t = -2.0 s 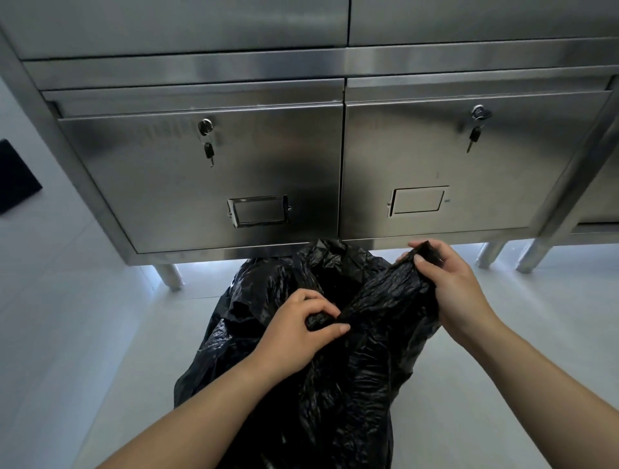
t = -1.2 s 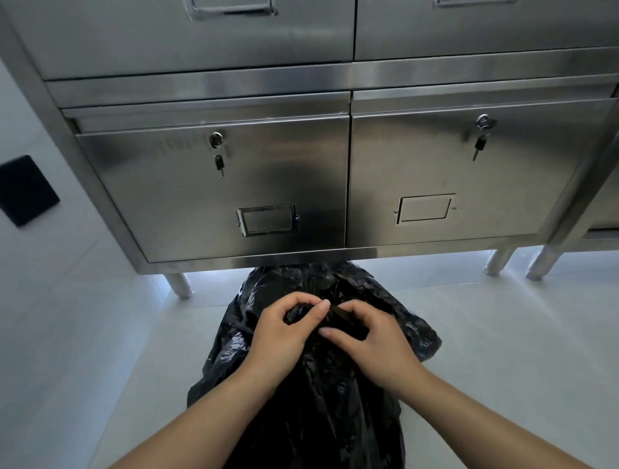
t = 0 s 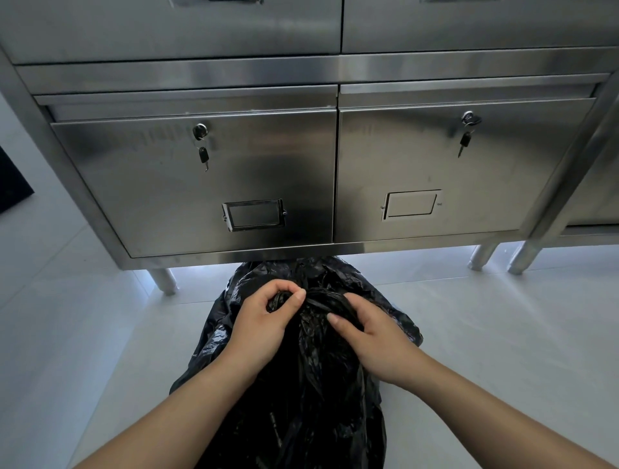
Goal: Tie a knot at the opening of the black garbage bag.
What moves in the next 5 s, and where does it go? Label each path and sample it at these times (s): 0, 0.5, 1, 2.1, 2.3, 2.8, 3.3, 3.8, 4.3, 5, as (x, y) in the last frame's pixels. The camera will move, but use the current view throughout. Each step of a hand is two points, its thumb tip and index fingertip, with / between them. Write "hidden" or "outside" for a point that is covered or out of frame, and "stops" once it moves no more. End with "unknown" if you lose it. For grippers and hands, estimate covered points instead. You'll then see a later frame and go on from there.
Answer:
black garbage bag: (295, 367) (293, 368) (297, 365) (299, 367) (298, 372) (296, 375) stops
left hand: (304, 290)/(305, 293) (303, 299)/(303, 305) (289, 306)/(310, 281) (318, 312)/(309, 308) (323, 320)/(311, 313) (293, 287)/(284, 297) (329, 321)/(329, 311) (299, 290)/(301, 278) (298, 296)/(307, 288) (322, 343)/(323, 311)
right hand: (325, 314)/(316, 306) (339, 288)/(319, 288) (350, 290)/(346, 291) (324, 324)/(322, 304) (328, 317)/(322, 311) (328, 312)/(331, 318) (327, 307)/(333, 310) (300, 344)/(322, 273) (325, 324)/(314, 280) (323, 335)/(311, 321)

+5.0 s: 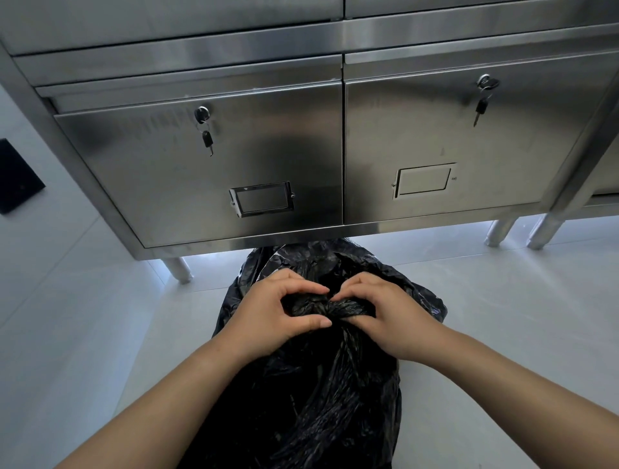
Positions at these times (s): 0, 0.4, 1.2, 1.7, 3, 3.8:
black garbage bag: (309, 358) (305, 359) (302, 355) (304, 357) (302, 358) (303, 371)
left hand: (336, 322)/(336, 290) (322, 299)/(326, 291) (322, 296)/(332, 285) (340, 318)/(340, 289) (320, 290)/(330, 288) (333, 321)/(333, 308)
right hand: (337, 314)/(324, 301) (325, 319)/(328, 284) (335, 308)/(325, 284) (339, 300)/(340, 299) (330, 321)/(323, 280) (348, 301)/(348, 306)

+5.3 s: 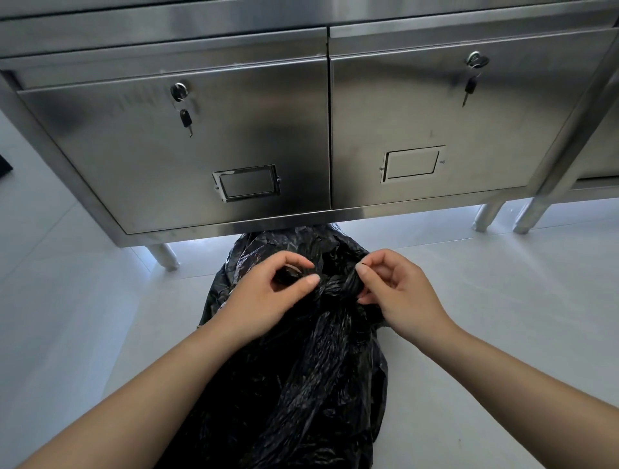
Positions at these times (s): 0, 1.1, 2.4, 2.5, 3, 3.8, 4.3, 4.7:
black garbage bag: (288, 353) (291, 351) (289, 349) (287, 348) (288, 344) (289, 341) (295, 341) (291, 345)
left hand: (320, 277)/(316, 269) (329, 294)/(325, 289) (315, 297)/(313, 283) (309, 300)/(313, 284) (265, 276)/(272, 269) (328, 285)/(308, 272) (335, 303)/(333, 248) (317, 294)/(311, 275)
right hand: (355, 266)/(356, 272) (337, 293)/(342, 290) (349, 291)/(351, 292) (356, 288)/(356, 289) (381, 275)/(382, 277) (330, 279)/(329, 269) (336, 285)/(327, 268) (352, 291)/(351, 294)

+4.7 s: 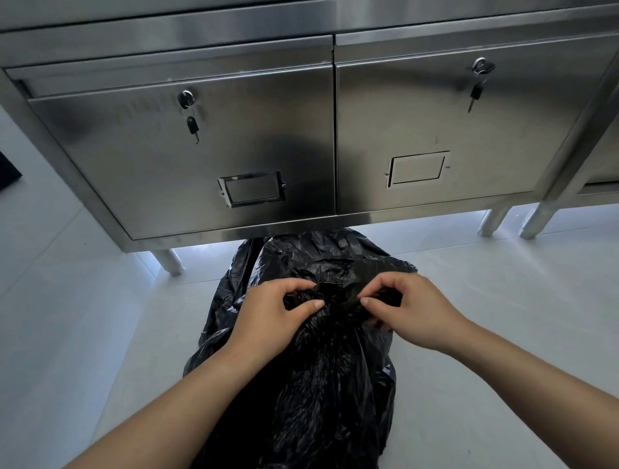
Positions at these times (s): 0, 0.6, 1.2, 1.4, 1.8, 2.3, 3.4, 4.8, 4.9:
black garbage bag: (298, 353) (301, 350) (293, 360) (290, 383) (293, 367) (287, 362) (292, 357) (292, 370) (292, 370)
left hand: (324, 302)/(317, 282) (327, 299)/(314, 268) (310, 331)/(314, 319) (302, 322)/(306, 315) (260, 292)/(263, 286) (286, 268)/(287, 269) (321, 300)/(298, 288) (288, 286)/(292, 310) (290, 287)/(294, 311)
right hand: (359, 299)/(358, 302) (331, 302)/(330, 298) (340, 303)/(348, 304) (360, 312)/(368, 313) (396, 288)/(403, 292) (360, 269)/(366, 269) (345, 282)/(347, 282) (354, 294)/(352, 312) (355, 290)/(355, 309)

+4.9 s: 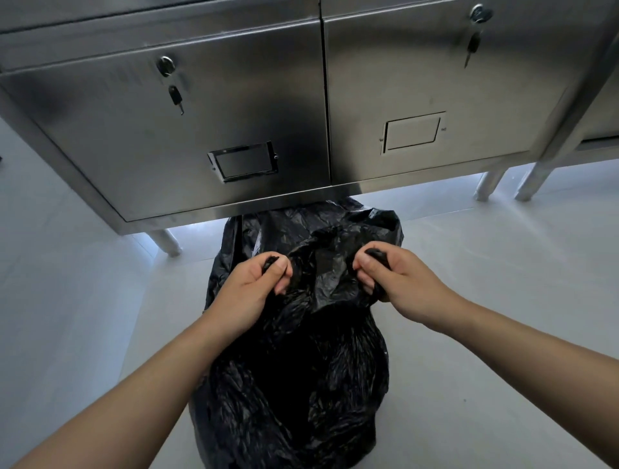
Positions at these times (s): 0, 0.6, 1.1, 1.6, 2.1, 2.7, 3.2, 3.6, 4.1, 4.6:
black garbage bag: (295, 334) (292, 348) (291, 337) (300, 339) (294, 338) (288, 344) (288, 343) (285, 342) (280, 339) (278, 342)
left hand: (288, 255)/(294, 278) (271, 270)/(269, 290) (265, 237)/(269, 255) (273, 312)/(269, 335) (264, 276)/(266, 295) (285, 338)/(282, 290) (300, 355)/(300, 333) (320, 422)/(297, 346) (297, 403)/(274, 342) (278, 408)/(268, 352)
right hand: (353, 254)/(353, 272) (368, 266)/(372, 283) (372, 252)/(371, 268) (380, 305)/(388, 316) (378, 284)/(380, 294) (329, 304)/(314, 290) (322, 343)/(329, 336) (321, 366)/(321, 360) (300, 378)/(281, 345) (288, 436)/(267, 375)

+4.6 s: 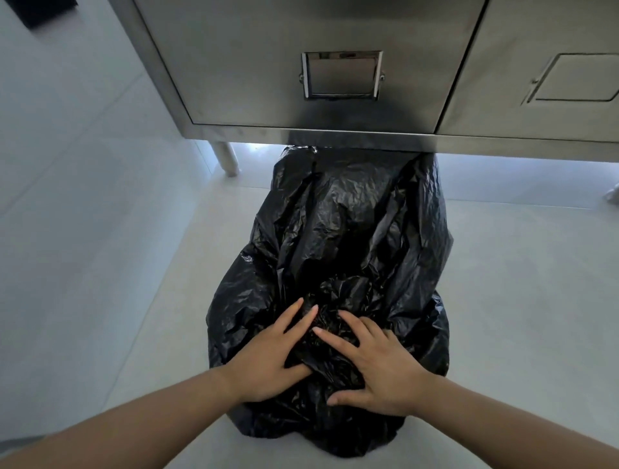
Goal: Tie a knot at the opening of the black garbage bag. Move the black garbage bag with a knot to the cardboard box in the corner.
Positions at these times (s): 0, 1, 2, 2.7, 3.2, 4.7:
black garbage bag: (334, 298) (365, 295) hidden hidden hidden hidden
left hand: (318, 366)/(320, 305) (339, 310)/(349, 272) unknown
right hand: (325, 399)/(315, 328) (396, 294)/(388, 276) unknown

